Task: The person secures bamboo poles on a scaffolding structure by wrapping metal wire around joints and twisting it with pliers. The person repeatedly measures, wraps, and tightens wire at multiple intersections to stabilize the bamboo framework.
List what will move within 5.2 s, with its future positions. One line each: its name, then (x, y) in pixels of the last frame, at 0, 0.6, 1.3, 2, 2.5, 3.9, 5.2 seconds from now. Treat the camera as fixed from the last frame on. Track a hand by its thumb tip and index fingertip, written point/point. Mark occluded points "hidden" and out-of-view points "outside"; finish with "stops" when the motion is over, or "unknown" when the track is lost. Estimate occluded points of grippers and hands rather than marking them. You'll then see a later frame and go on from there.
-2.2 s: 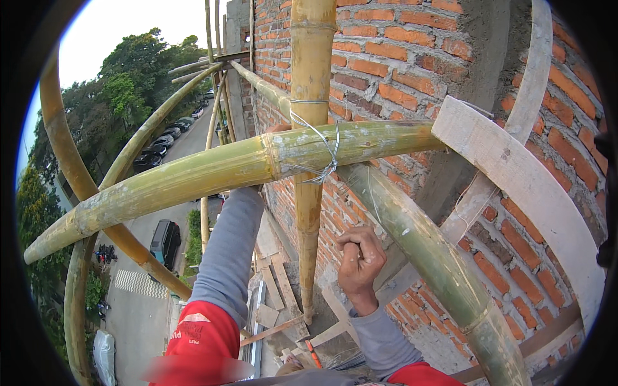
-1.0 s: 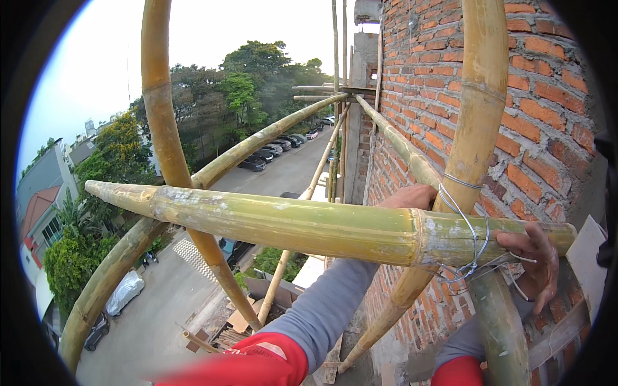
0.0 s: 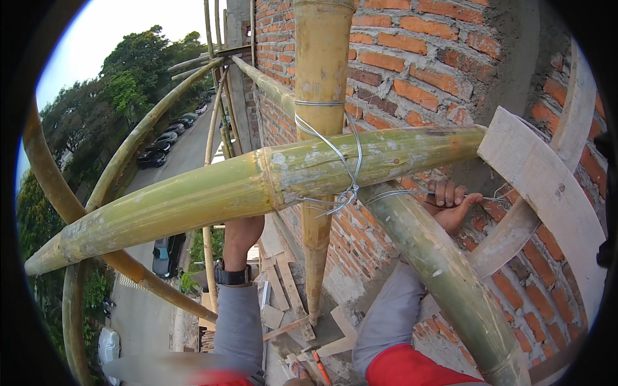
doubled length of silver tie wire: (391, 193) (359, 183) (352, 170) (350, 183) (351, 184) (306, 182) (304, 166)
left hand: (270, 194)/(266, 174) (284, 193)/(281, 187) (227, 143)/(232, 141) (220, 135)/(226, 133) (227, 148)/(233, 147) (315, 199)/(311, 208) (305, 192)/(303, 182)
right hand: (483, 199)/(455, 203) (447, 170)/(425, 169) (455, 186)/(434, 188) (451, 207)/(435, 211) (420, 194)/(407, 193) (333, 211)/(329, 200) (325, 191)/(331, 190)

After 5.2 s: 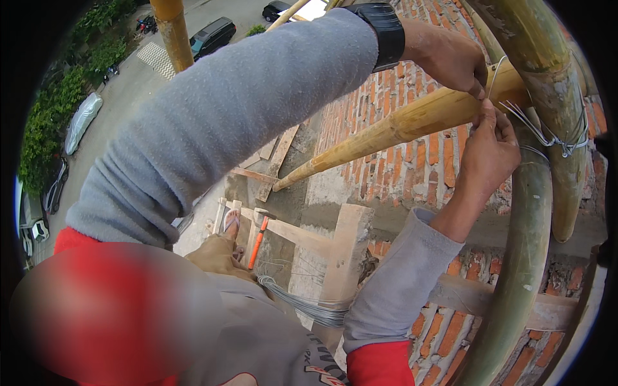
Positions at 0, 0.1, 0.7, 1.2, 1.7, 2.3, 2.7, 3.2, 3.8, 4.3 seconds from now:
doubled length of silver tie wire: (497, 68) (497, 71) (501, 85) (505, 93) (525, 98) (485, 23) (434, 86) (474, 100) (508, 91) (494, 99)
left hand: (486, 84)/(478, 74) (484, 81)/(477, 72) (468, 48)/(466, 46) (525, 56)/(526, 55) (510, 56)/(506, 54) (496, 26)/(495, 32) (460, 74)/(465, 62) (470, 95)/(490, 75) (492, 66)/(496, 62) (488, 78)/(485, 65)
right hand: (486, 104)/(481, 109) (484, 107)/(476, 114) (483, 97)/(477, 106) (476, 105)/(465, 121) (444, 105)/(439, 118) (455, 103)/(446, 108) (456, 99)/(443, 110) (487, 98)/(464, 99) (512, 118)/(498, 114) (493, 124)/(476, 120)

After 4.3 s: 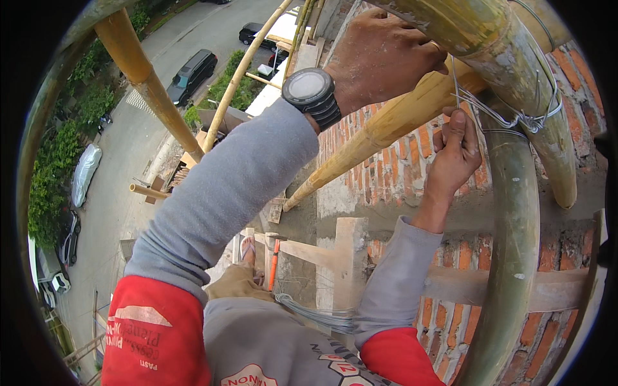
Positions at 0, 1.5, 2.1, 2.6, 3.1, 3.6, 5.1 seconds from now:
doubled length of silver tie wire: (455, 85) (424, 86) (413, 84) (483, 108) (487, 120) (481, 111) (479, 102)
dark steel pincer pliers: (370, 280) (370, 280) (370, 280) (370, 280) (370, 280) (366, 269) (391, 122)
left hand: (441, 67)/(436, 53) (423, 81)/(414, 68) (408, 112)/(394, 94) (487, 114)/(465, 96) (494, 107)/(477, 92) (427, 99)/(409, 59) (430, 88)/(393, 62)
right hand: (460, 111)/(444, 111) (415, 96)/(407, 94) (404, 75)/(398, 58) (357, 180)/(357, 172) (373, 289)/(380, 282) (362, 268)/(371, 264) (373, 140)/(399, 110)

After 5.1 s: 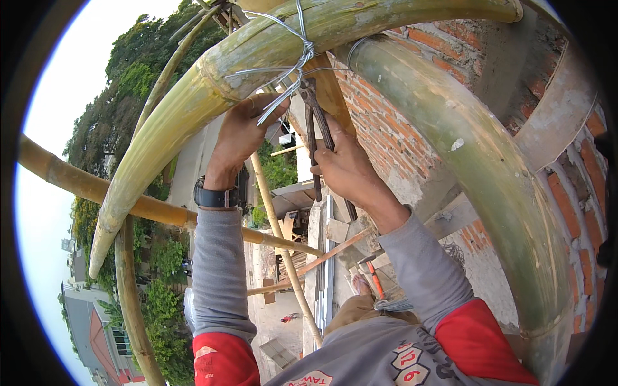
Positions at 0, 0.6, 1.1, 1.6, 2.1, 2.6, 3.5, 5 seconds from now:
doubled length of silver tie wire: (314, 70) (308, 96) (290, 99) (289, 99) (301, 89) (312, 93) (312, 87) (315, 71)
dark steel pincer pliers: (319, 130) (314, 143) (307, 144) (305, 146) (314, 136) (337, 131) (344, 130) (351, 124)
left hand: (293, 99)/(279, 100) (300, 104)/(288, 97) (306, 196)/(322, 191) (331, 220)/(308, 203) (322, 202)/(303, 182) (241, 145)/(234, 136) (307, 105)/(304, 107) (178, 78)/(172, 78)
right hand: (315, 153)/(321, 116) (296, 140)/(304, 142) (294, 145)/(301, 151) (284, 137)/(287, 145) (277, 149)/(296, 150) (323, 142)/(335, 145) (331, 139)/(346, 125) (348, 154)/(372, 147)

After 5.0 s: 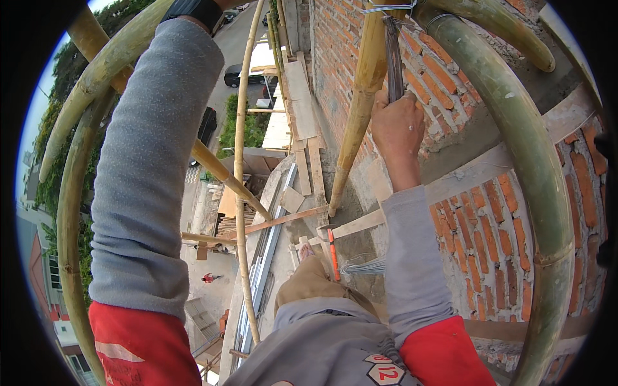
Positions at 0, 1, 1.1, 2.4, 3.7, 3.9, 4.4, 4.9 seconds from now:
doubled length of silver tie wire: (390, 17) (384, 21) (382, 21) (408, 15) (393, 29) (393, 29) (391, 38) (388, 53)
dark steel pincer pliers: (395, 72) (389, 69) (389, 69) (383, 61) (423, 191) (454, 184) (432, 188) (424, 186)
left hand: outside outside outside outside (404, 42)/(405, 40) (375, 36)/(403, 40) (392, 63)/(378, 51) (433, 199)/(432, 160)
right hand: (380, 96)/(400, 102) (372, 96)/(389, 96) (376, 96)/(387, 95) (370, 87)/(344, 95) (406, 216)/(397, 224) (436, 205)/(427, 198) (422, 202)/(424, 197) (421, 205)/(421, 197)

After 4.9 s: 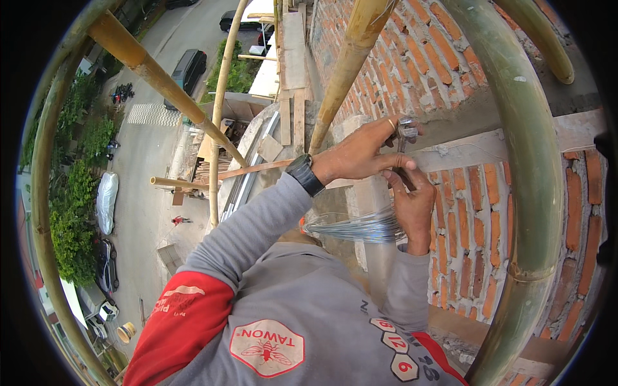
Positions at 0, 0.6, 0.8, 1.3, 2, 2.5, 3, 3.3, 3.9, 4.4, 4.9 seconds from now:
dark steel pincer pliers: (402, 154) (394, 177) (390, 180) (390, 180) hidden hidden hidden hidden hidden hidden hidden
doubled length of silver tie wire: hidden hidden (373, 214) (420, 202) (289, 191) (164, 203) (80, 209) (73, 209) (130, 96) (193, 116) (137, 86)
left hand: (409, 170)/(416, 128) (394, 184)/(396, 142) (381, 180)/(376, 150) (335, 229)/(332, 234) (216, 172)/(216, 168) (111, 108)/(115, 93) unknown
right hand: (396, 173)/(398, 165) (397, 211)/(394, 204) (400, 207)/(400, 202) (483, 193)/(481, 189) (404, 211)/(424, 202) (261, 270)/(261, 252) (182, 250)/(185, 242) (178, 211)/(177, 205) (231, 134)/(231, 125) outside unknown

